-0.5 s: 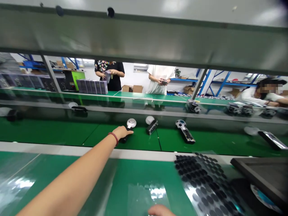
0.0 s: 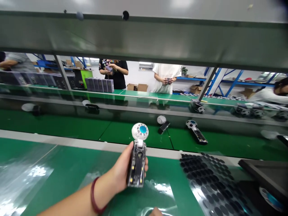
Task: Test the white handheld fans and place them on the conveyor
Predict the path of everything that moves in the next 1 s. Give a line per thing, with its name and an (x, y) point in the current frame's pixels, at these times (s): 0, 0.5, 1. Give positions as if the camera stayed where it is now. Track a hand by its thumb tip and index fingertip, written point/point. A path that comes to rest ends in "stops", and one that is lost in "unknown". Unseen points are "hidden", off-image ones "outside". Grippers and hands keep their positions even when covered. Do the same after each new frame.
white handheld fan with dark handle: (138, 155) (145, 193) (148, 197)
white charging cable: hidden (167, 208) (158, 212)
left hand: (135, 143)/(147, 152) (141, 176)/(156, 201) (148, 184)/(148, 179)

